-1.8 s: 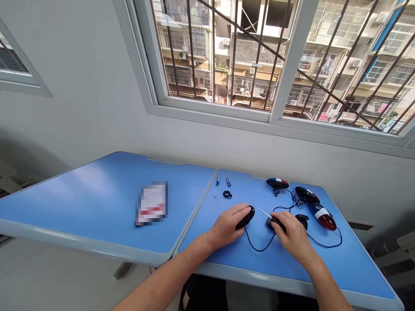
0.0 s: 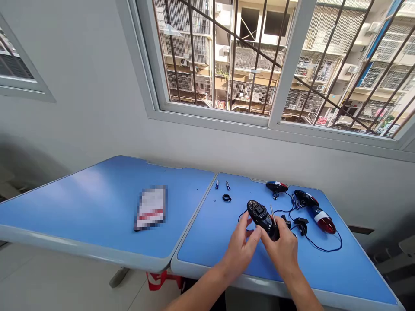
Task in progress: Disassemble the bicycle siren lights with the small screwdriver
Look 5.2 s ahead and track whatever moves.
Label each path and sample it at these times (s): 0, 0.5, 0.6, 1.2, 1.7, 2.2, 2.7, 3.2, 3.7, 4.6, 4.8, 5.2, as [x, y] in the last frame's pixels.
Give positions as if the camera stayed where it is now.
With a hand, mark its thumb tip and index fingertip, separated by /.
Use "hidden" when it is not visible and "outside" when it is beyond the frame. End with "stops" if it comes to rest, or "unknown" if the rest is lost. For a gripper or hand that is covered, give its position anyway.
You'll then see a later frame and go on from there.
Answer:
bicycle siren light with black base and wired switch: [261, 218] [248, 221] [248, 221] [241, 226] [242, 228] [243, 230] [243, 231] [244, 230] [244, 231] [245, 228] stops
small black-handled screwdriver: [276, 226] [261, 239] [260, 240] [275, 230] [278, 232] [278, 233] [277, 234] [277, 233] [276, 227] [274, 229] stops
left hand: [259, 228]/[256, 212] [257, 229]/[248, 209] [258, 232]/[248, 209] [239, 238]/[248, 211] [239, 240]/[252, 217] [237, 241]/[254, 221] [237, 240]/[254, 222] [239, 240]/[256, 221] [240, 239]/[255, 219] [238, 235]/[255, 217] stops
right hand: [262, 226]/[268, 219] [252, 241]/[255, 220] [255, 243]/[254, 221] [274, 227]/[268, 226] [276, 232]/[269, 229] [277, 234]/[269, 229] [276, 234]/[269, 230] [275, 227]/[271, 238] [272, 229]/[270, 225] [269, 230]/[264, 223] [273, 225]/[268, 237] [273, 231]/[269, 225]

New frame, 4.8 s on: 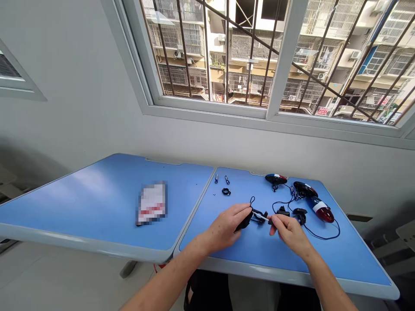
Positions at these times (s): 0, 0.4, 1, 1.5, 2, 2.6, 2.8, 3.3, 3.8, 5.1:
bicycle siren light with black base and wired switch: [244, 220] [246, 219] [246, 218] [246, 220] [246, 221] [247, 221] [248, 221] [246, 220] [246, 220] [242, 209]
small black-handled screwdriver: [274, 222] [275, 221] [273, 222] [274, 223] [275, 223] [275, 223] [276, 223] [273, 223] [273, 222] [279, 236]
left hand: [237, 227]/[255, 211] [238, 225]/[255, 209] [238, 223]/[255, 209] [237, 225]/[255, 212] [237, 225]/[256, 212] [235, 226]/[257, 214] [237, 225]/[258, 214] [236, 226]/[255, 213] [237, 227]/[255, 214] [237, 217]/[247, 200]
right hand: [271, 216]/[267, 227] [272, 222]/[267, 216] [270, 224]/[266, 217] [270, 225]/[266, 219] [272, 226]/[268, 220] [272, 221]/[267, 223] [273, 219]/[268, 225] [269, 224]/[266, 223] [270, 222]/[269, 222] [278, 234]/[276, 232]

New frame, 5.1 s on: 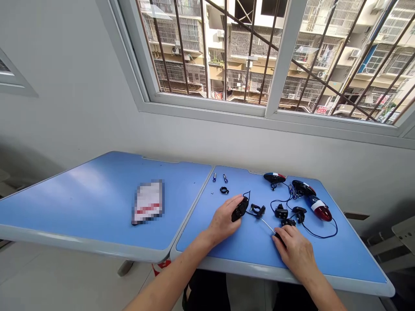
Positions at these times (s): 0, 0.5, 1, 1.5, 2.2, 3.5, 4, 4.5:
bicycle siren light with black base and wired switch: [240, 208] [241, 207] [243, 206] [248, 215] [244, 215] [247, 219] [253, 216] [252, 215]
small black-handled screwdriver: [277, 235] [277, 226] [282, 230] stops
left hand: [235, 216]/[245, 198] [236, 215]/[245, 196] [241, 215]/[243, 193] [246, 224]/[251, 206] [241, 223]/[251, 203] [248, 230]/[254, 208] [247, 224]/[257, 207] [256, 215]/[257, 211]
right hand: [276, 233]/[274, 231] [276, 224]/[277, 222] [257, 228]/[255, 216] [248, 221]/[247, 212] [256, 224]/[252, 206] [256, 224]/[246, 212] [256, 211]/[253, 211] [259, 217]/[254, 208]

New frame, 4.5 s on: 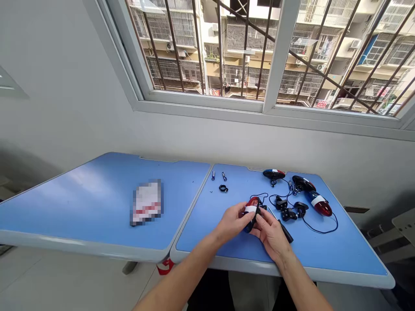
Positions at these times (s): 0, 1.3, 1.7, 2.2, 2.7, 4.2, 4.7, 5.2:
bicycle siren light with black base and wired switch: [251, 213] [246, 214] [240, 211] [238, 210] [240, 208] [237, 213] stops
small black-handled screwdriver: [282, 227] [282, 227] [279, 222] [281, 223] [273, 221] [269, 216] [265, 217] [266, 211]
left hand: [255, 212]/[256, 208] [253, 208]/[253, 206] [246, 200]/[246, 207] [242, 198]/[243, 194] [246, 218]/[247, 196] [232, 224]/[247, 203] [230, 223]/[245, 202] [229, 222]/[244, 201]
right hand: [257, 214]/[253, 205] [250, 214]/[249, 205] [278, 220]/[276, 214] [282, 224]/[278, 220] [274, 218]/[270, 217] [270, 217]/[265, 213] [266, 212]/[265, 228] [264, 213]/[262, 210]

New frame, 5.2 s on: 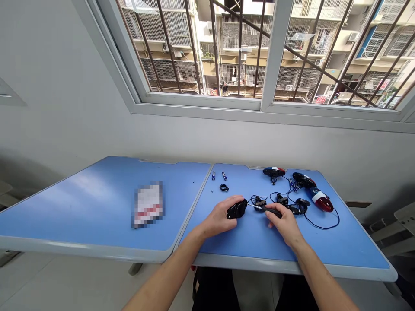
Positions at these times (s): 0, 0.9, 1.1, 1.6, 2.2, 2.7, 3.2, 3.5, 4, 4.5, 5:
bicycle siren light with black base and wired switch: [237, 210] [236, 208] [236, 207] [237, 208] [237, 209] [236, 209] [236, 210] [236, 209] [234, 208] [232, 206] [229, 201]
small black-handled screwdriver: [267, 209] [263, 214] [263, 213] [266, 212] [267, 211] [266, 212] [265, 213] [265, 212] [262, 212] [261, 215] [260, 217]
right hand: [265, 211]/[264, 208] [265, 216]/[257, 207] [265, 217]/[255, 208] [268, 214]/[260, 204] [269, 213]/[263, 204] [266, 212]/[260, 206] [264, 213]/[260, 210] [264, 213]/[260, 211] [262, 213]/[259, 212] [261, 215]/[259, 214] [261, 217]/[258, 216]

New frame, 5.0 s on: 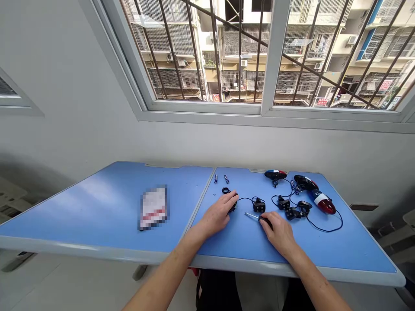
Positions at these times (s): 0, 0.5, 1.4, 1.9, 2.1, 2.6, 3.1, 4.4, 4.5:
bicycle siren light with black base and wired switch: [231, 204] [232, 203] [237, 207] [238, 206] [239, 206] [238, 205] [238, 206] [241, 204] [242, 205]
small black-handled screwdriver: [262, 219] [271, 219] [256, 227] [257, 227] [256, 227] [254, 226] [255, 223] [259, 222] [260, 224]
left hand: [224, 214]/[240, 197] [229, 213]/[238, 193] [233, 221]/[242, 194] [231, 221]/[243, 194] [232, 221]/[244, 194] [231, 220]/[243, 193] [231, 220]/[243, 194] [235, 218]/[246, 193] [236, 218]/[247, 193]
right hand: [263, 219]/[260, 218] [272, 220]/[271, 220] [255, 225]/[251, 227] [255, 225]/[250, 227] [255, 223]/[250, 228] [253, 229]/[248, 225] [253, 226]/[250, 224] [260, 224]/[254, 217] [259, 226]/[255, 219]

